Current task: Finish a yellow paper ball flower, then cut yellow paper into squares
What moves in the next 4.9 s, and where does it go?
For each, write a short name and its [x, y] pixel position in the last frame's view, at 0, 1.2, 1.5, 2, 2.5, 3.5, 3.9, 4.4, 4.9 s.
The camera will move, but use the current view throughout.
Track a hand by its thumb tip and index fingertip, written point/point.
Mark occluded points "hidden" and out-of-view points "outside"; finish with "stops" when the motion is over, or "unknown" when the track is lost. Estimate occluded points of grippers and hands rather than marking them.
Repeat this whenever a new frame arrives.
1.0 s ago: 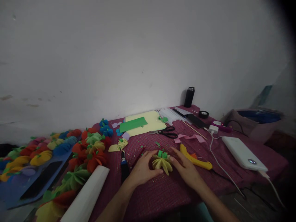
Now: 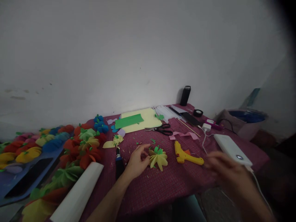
yellow paper ball flower with green stem: [158, 158] [148, 164] [148, 165] [147, 162] [147, 162] [147, 162] [148, 164] [147, 158] [147, 159]
left hand: [148, 157]/[151, 146] [144, 173]/[139, 155] [147, 177]/[142, 149] [147, 171]/[142, 152] [138, 168]/[139, 153] [136, 162]/[141, 150] [141, 166]/[143, 150] [143, 166]/[143, 147] [141, 165]/[143, 147]
right hand: [192, 157]/[188, 154] [155, 163]/[151, 163] [157, 181]/[151, 147] [154, 167]/[147, 149] [154, 165]/[148, 146] [154, 165]/[145, 149] [152, 166]/[144, 152] [153, 158]/[151, 154] [153, 160]/[149, 145]

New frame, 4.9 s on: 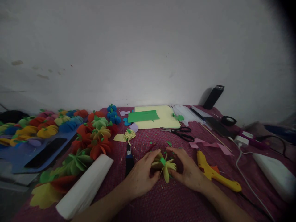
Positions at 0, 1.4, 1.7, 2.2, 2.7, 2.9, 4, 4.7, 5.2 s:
yellow paper ball flower with green stem: [165, 166] [165, 173] [169, 176] [169, 177] [168, 176] [167, 175] [164, 168] stops
left hand: [157, 172]/[162, 152] [156, 169]/[160, 156] [161, 177]/[164, 158] [161, 178]/[164, 157] [160, 177]/[163, 155] [159, 171]/[163, 167] [153, 160]/[156, 149] [159, 168]/[162, 163] [158, 167]/[161, 166]
right hand: [172, 169]/[168, 149] [172, 171]/[169, 165] [173, 172]/[168, 163] [173, 173]/[165, 160] [173, 173]/[166, 160] [174, 174]/[167, 163] [170, 170]/[168, 159] stops

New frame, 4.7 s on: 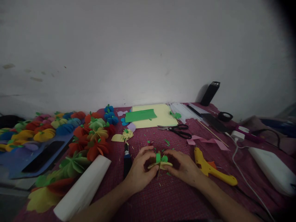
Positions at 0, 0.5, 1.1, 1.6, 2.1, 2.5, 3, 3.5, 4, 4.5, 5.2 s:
left hand: [156, 166]/[159, 161] [155, 165]/[157, 164] [158, 164]/[160, 167] [158, 164]/[159, 165] [158, 165]/[159, 167] [157, 166]/[159, 170] [158, 166]/[159, 173] [159, 168]/[160, 167] [157, 162]/[160, 156] [148, 158]/[151, 157] [152, 164]/[154, 166]
right hand: [166, 167]/[164, 155] [165, 167]/[164, 155] [166, 167]/[163, 155] [166, 167]/[163, 154] [167, 167]/[164, 155] [166, 167]/[163, 154] [167, 167]/[163, 154] [166, 167]/[163, 155] [166, 168]/[163, 155] [166, 168]/[163, 154] [174, 162]/[177, 162]

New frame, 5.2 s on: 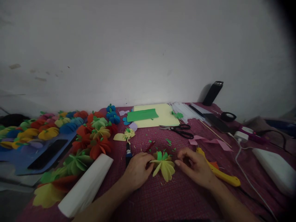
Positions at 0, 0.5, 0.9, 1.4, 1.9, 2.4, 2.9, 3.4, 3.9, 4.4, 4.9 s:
left hand: [153, 163]/[155, 166] [158, 175]/[152, 177] [154, 169]/[149, 174] [151, 164]/[150, 165] [157, 174]/[154, 176] [149, 161]/[152, 161] [154, 168]/[155, 166] [148, 159]/[151, 160] [154, 170]/[151, 170] [148, 160]/[151, 163] [149, 157]/[154, 158]
right hand: [176, 162]/[179, 162] [174, 167]/[176, 168] [176, 167]/[172, 161] [174, 167]/[174, 164] [173, 163]/[170, 162] [170, 167]/[172, 172] [170, 168]/[173, 172] [169, 171]/[169, 172] [174, 164]/[169, 163] [173, 165]/[174, 169] [170, 164]/[165, 163]

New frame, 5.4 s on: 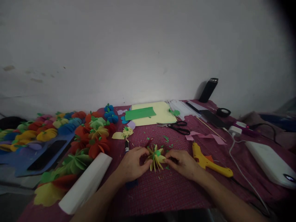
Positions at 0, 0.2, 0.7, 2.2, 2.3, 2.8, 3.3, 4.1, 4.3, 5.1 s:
right hand: [166, 161]/[165, 162] [165, 164]/[166, 166] [165, 171]/[161, 165] [165, 163]/[161, 160] [165, 167]/[161, 160] [163, 173]/[161, 161] [167, 162]/[163, 160] [161, 169]/[160, 155] [161, 170]/[161, 154] [167, 160]/[162, 161]

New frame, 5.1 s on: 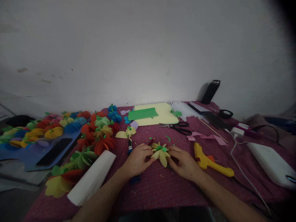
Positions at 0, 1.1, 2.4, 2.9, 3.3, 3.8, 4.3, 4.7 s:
left hand: [156, 159]/[154, 160] [146, 153]/[150, 154] [146, 154]/[153, 144] [146, 153]/[156, 149] [147, 152]/[160, 144] [147, 152]/[159, 145] [146, 153]/[149, 154] [154, 167]/[151, 166]
right hand: [169, 158]/[165, 159] [169, 161]/[169, 160] [170, 162]/[163, 158] [170, 162]/[164, 158] [170, 162]/[164, 159] [170, 163]/[164, 159] [172, 163]/[166, 158] [175, 157]/[172, 158]

